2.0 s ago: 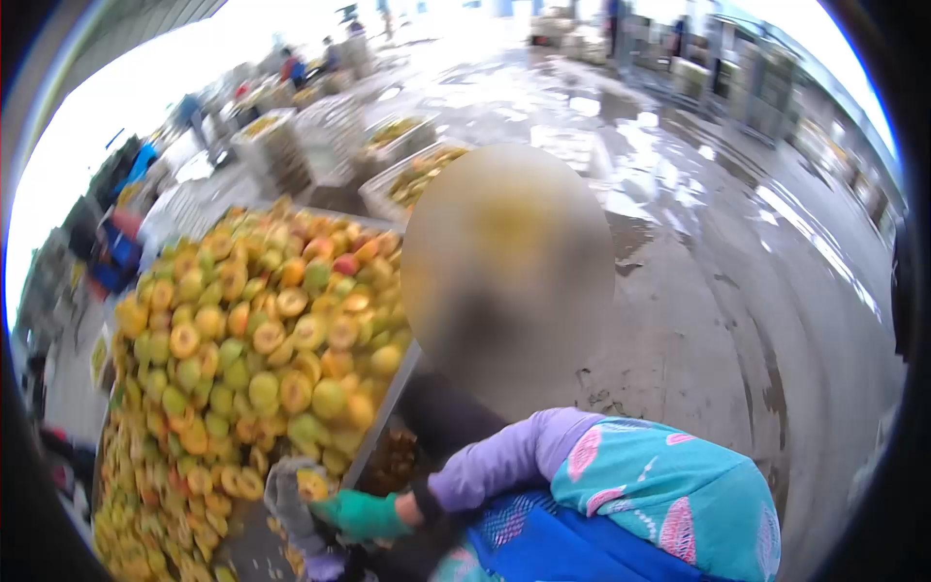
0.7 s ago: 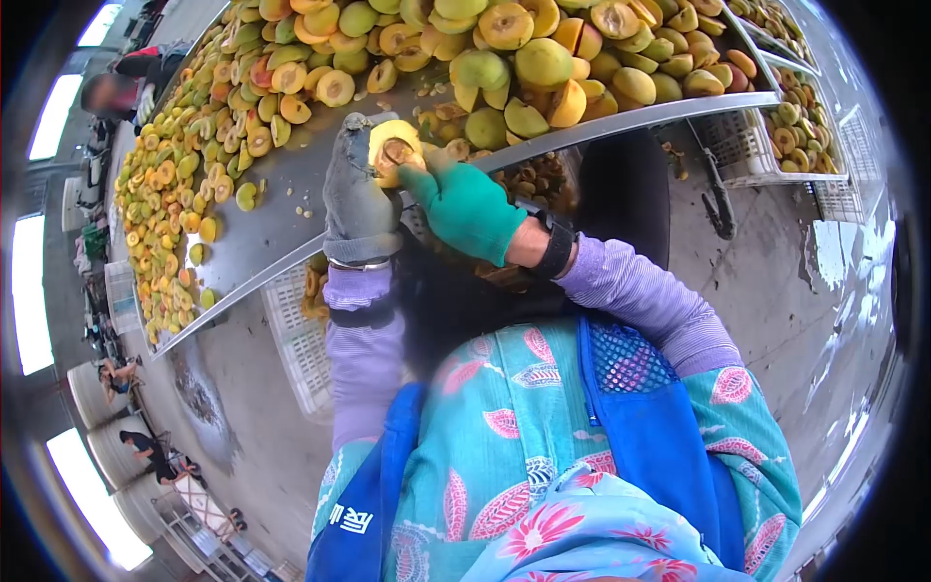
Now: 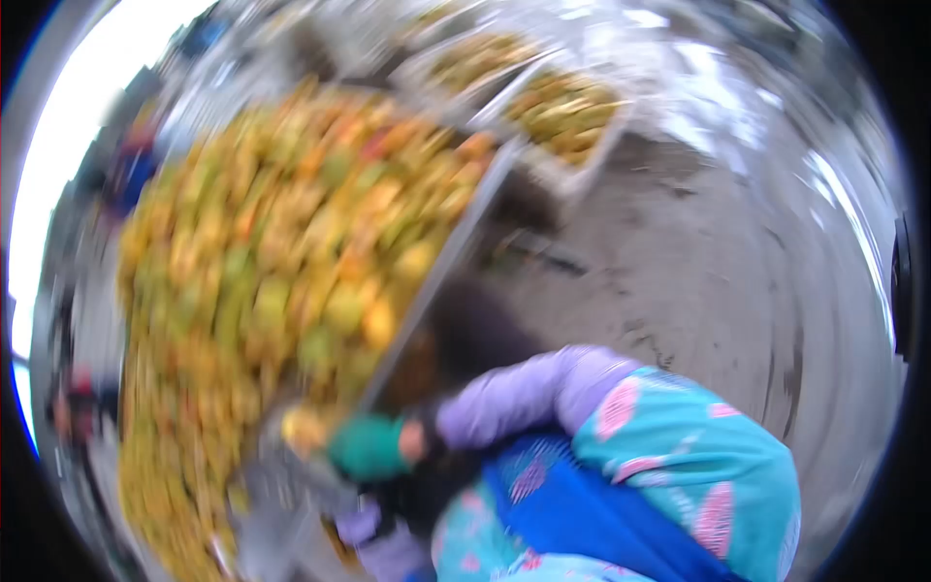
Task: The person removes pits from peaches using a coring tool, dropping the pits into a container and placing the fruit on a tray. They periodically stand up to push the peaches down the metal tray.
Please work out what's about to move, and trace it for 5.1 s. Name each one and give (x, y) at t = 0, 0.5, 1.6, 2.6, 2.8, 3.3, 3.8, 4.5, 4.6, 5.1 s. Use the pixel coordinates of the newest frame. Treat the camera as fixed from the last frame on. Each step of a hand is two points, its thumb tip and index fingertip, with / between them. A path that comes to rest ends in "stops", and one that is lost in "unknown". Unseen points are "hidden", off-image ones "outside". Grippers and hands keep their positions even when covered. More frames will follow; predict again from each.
wooden-handled coring tool: (332, 437) (347, 437) (302, 436) (353, 458) (360, 452) (398, 458) (315, 400) (330, 415) (333, 417) (348, 431)
yellow peach half: (304, 429) (302, 408) (279, 439) (316, 416) (324, 411) hidden hidden hidden hidden hidden
yellow-green peach half: hidden hidden hidden hidden hidden (239, 407) (264, 407) (289, 430) (295, 430) (309, 395)
left hand: (291, 414)/(287, 404) (270, 401)/(282, 395) (244, 452)/(262, 423) (301, 378)/(310, 387) (302, 390)/(318, 390) (287, 509)/(290, 505) (265, 400)/(255, 398) (269, 429)/(281, 414) (274, 406)/(287, 393) (276, 391)/(286, 384)
right hand: (349, 469)/(349, 462) (303, 419)/(336, 454) (295, 446)/(316, 432) (312, 420)/(335, 456) (310, 428)/(336, 456) (361, 449)/(371, 467) (310, 408)/(329, 413) (338, 472)/(341, 469) (318, 463)/(332, 468) (298, 424)/(323, 447)

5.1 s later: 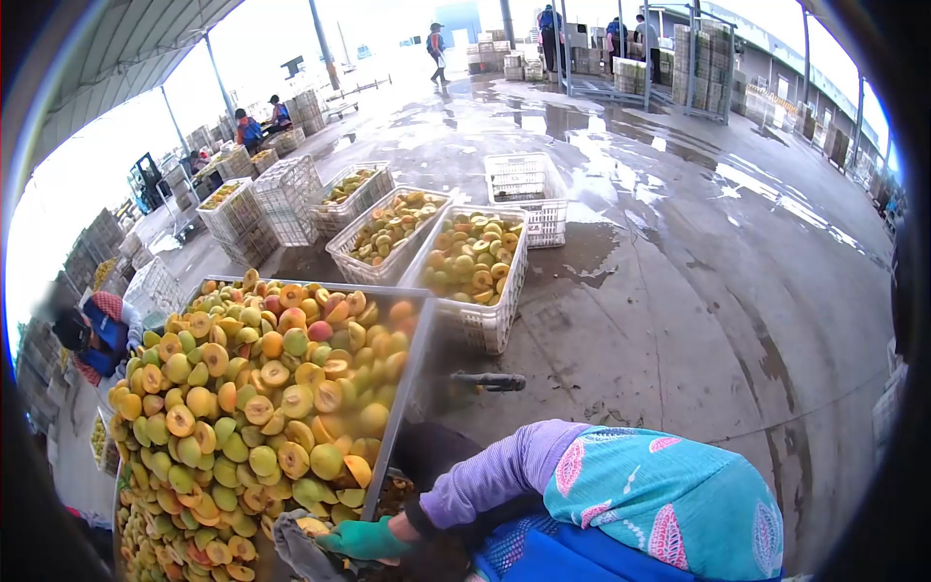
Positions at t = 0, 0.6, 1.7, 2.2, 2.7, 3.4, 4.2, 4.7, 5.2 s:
wooden-handled coring tool: (349, 543) (355, 547) outside outside (361, 536) (336, 559) (341, 560) (366, 574) (390, 558)
yellow-green peach half: (311, 527) (308, 526) (312, 565) outside hidden hidden hidden hidden hidden
yellow peach half: hidden hidden hidden hidden hidden (322, 565) (325, 555) (325, 545) hidden
left hand: (282, 526)/(289, 520) (279, 520)/(288, 513) (291, 552)/(310, 550) outside (276, 529)/(261, 515) (301, 561)/(301, 553) (297, 555)/(305, 544) (302, 529)/(318, 528) (303, 553)/(285, 547)
right hand: (307, 540)/(332, 561) (310, 538)/(332, 558) (319, 573)/outside outside (327, 523)/(343, 540) (331, 557)/(348, 557) (337, 567)/(343, 568) (324, 558)/(346, 575) (359, 548)/(376, 564)

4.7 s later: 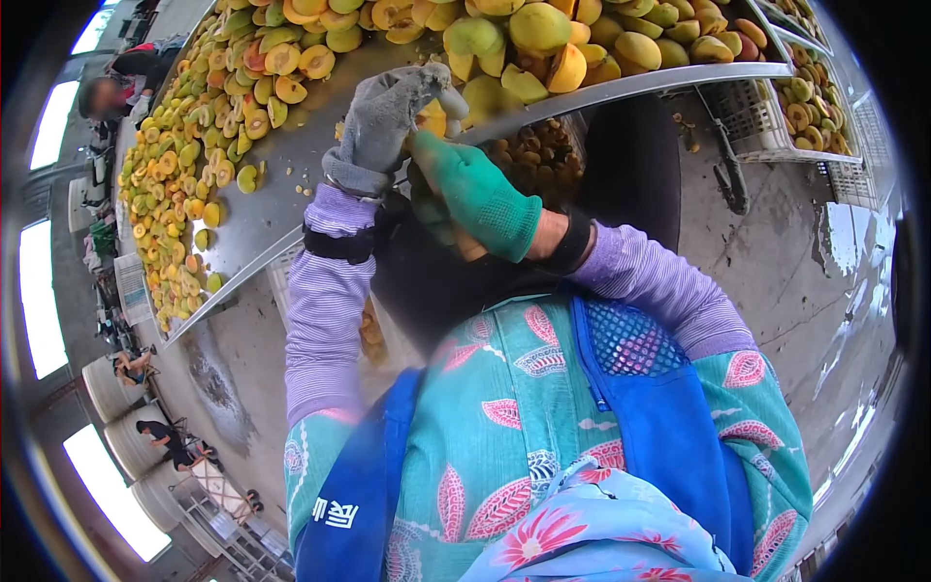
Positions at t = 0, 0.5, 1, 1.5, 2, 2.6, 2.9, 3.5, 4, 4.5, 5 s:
wooden-handled coring tool: (444, 204) (490, 202) (436, 120) (427, 142) (438, 124) (452, 180) (471, 160) (488, 176) (439, 124) (471, 65) (468, 125)
yellow-green peach half: hidden hidden (414, 103) (413, 116) (420, 100) (419, 55) (431, 89) (456, 108) (440, 101) (439, 97) (446, 115)
left hand: (424, 73)/(448, 89) (386, 106)/(368, 84) (385, 84)/(409, 69) (379, 91)/(402, 83) (371, 80)/(399, 65) (429, 28)/(443, 29) (404, 62)/(427, 56) (453, 77)/(463, 73) (416, 63)/(438, 75) (429, 106)/(431, 68) (444, 90)/(440, 76)
right hand: (412, 135)/(416, 183) (469, 156)/(464, 194) (430, 124)/(456, 137) (414, 146)/(418, 159) (423, 134)/(440, 141) (432, 90)/(414, 137) (434, 107)/(449, 165) (456, 122)/(460, 173) (440, 116)/(457, 140) (463, 58)/(469, 85) (457, 130)/(473, 141)

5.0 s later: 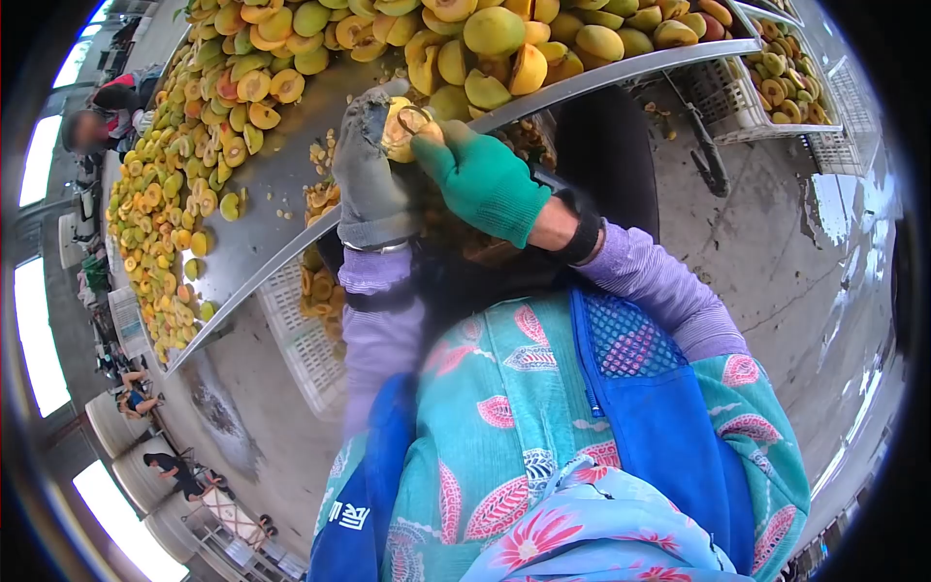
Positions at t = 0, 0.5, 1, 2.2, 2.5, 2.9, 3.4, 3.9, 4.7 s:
wooden-handled coring tool: (431, 137) (421, 154) (429, 212) (446, 179) (445, 200) (442, 235) (456, 118) (363, 96) (407, 120)
yellow-green peach half: (407, 129) (407, 132) (415, 125) (424, 129) (416, 119) (301, 245) hidden hidden hidden
heap of peach pits and scraps: hidden hidden hidden hidden hidden (338, 162) (377, 141) (402, 197) hidden
left hand: (402, 105)/(400, 91) (382, 103)/(407, 99) (403, 91)/(413, 90) (406, 105)/(423, 103) (423, 112)/(426, 102) (276, 221)/(291, 211) (338, 137)/(337, 120) (369, 144)/(372, 132) (375, 112)/(376, 92)
right hand: (418, 143)/(438, 152) (406, 158)/(415, 173) (400, 139)/(399, 190) (410, 127)/(413, 149) (389, 138)/(386, 188) (400, 189)/(406, 224) (437, 105)/(444, 125) (353, 95)/(374, 109) (404, 131)/(432, 127)

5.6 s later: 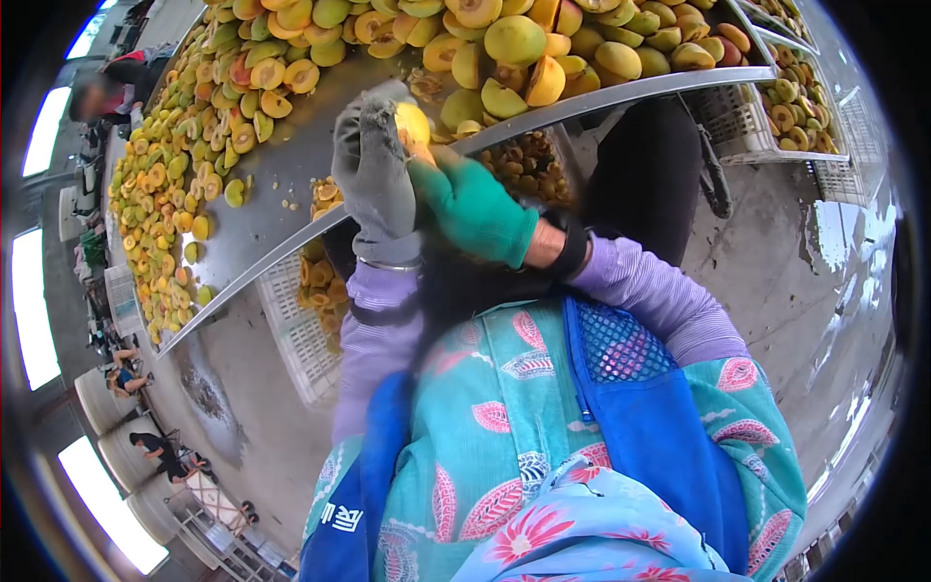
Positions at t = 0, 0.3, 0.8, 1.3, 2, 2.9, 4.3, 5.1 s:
wooden-handled coring tool: (422, 156) (438, 196) (389, 238) (445, 229) (433, 124) (451, 183) (419, 145) (445, 213)
large orange-yellow peach half: (410, 125) (413, 123) (365, 155) hidden hidden hidden hidden hidden
yellow peach half: (471, 65) (471, 65) (471, 65) (471, 65) (409, 113) (423, 111) hidden hidden
orange peach half: (444, 54) (444, 54) (444, 54) (444, 54) (444, 54) (444, 54) (403, 132) (431, 115)
left hand: (369, 110)/(380, 90) (405, 82)/(428, 97) (320, 111)/(366, 120) (264, 268)/(262, 269) (397, 108)/(401, 91) (409, 75)/(437, 91) (387, 115)/(387, 93) (420, 80)/(424, 79)
right hand: (410, 160)/(415, 177) (410, 138)/(401, 188) (353, 191)/(361, 234) (416, 191)/(426, 221) (427, 136)/(450, 140) (425, 124)/(423, 168) (410, 161)/(440, 160) (414, 134)/(407, 184)

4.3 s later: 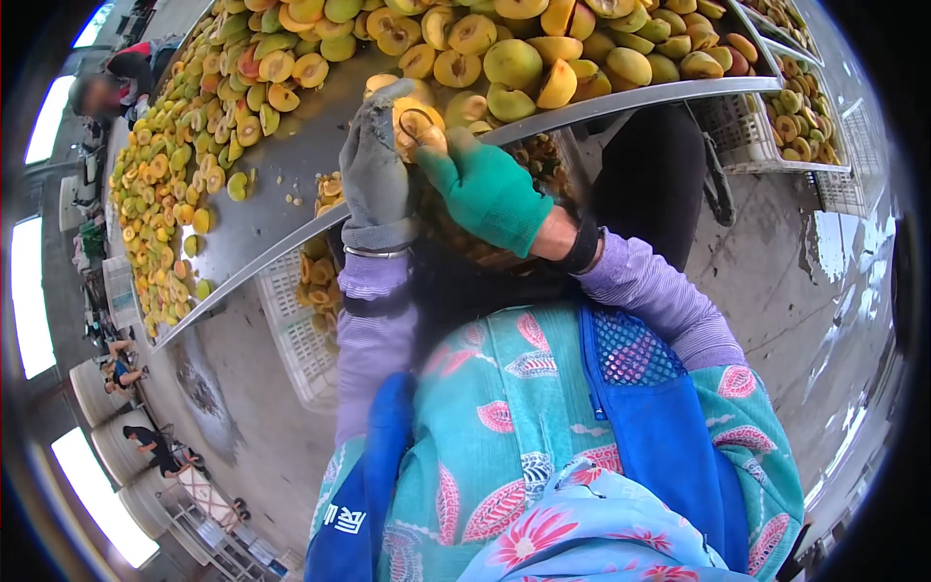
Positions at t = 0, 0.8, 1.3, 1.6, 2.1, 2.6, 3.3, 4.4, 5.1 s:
wooden-handled coring tool: (432, 141) (458, 210) (439, 221) (475, 234) (402, 134) (410, 151) (474, 230) (423, 148) (453, 227)
orange peach half: (416, 128) (445, 112) (407, 145) (317, 280) hidden hidden hidden hidden hidden
yellow peach half: (383, 87) (383, 87) (383, 87) (383, 87) (383, 116) (402, 130) (300, 266) hidden hidden
yellow-green peach half: hidden hidden hidden (425, 98) (425, 98) (425, 98) (425, 98) (395, 137) (439, 143)
left hand: (402, 109)/(402, 87) (436, 76)/(438, 76) (393, 109)/(422, 114) (302, 233)/(299, 230) (366, 113)/(373, 88) (369, 102)/(394, 97) (279, 218)/(286, 207) (376, 110)/(402, 99) (446, 116)/(452, 113)
right hand: (423, 157)/(451, 158) (429, 128)/(421, 179) (405, 170)/(417, 220) (446, 199)/(456, 230) (396, 145)/(418, 151) (401, 162)/(417, 169) (445, 187)/(455, 226) (412, 167)/(431, 158) (431, 155)/(424, 193)

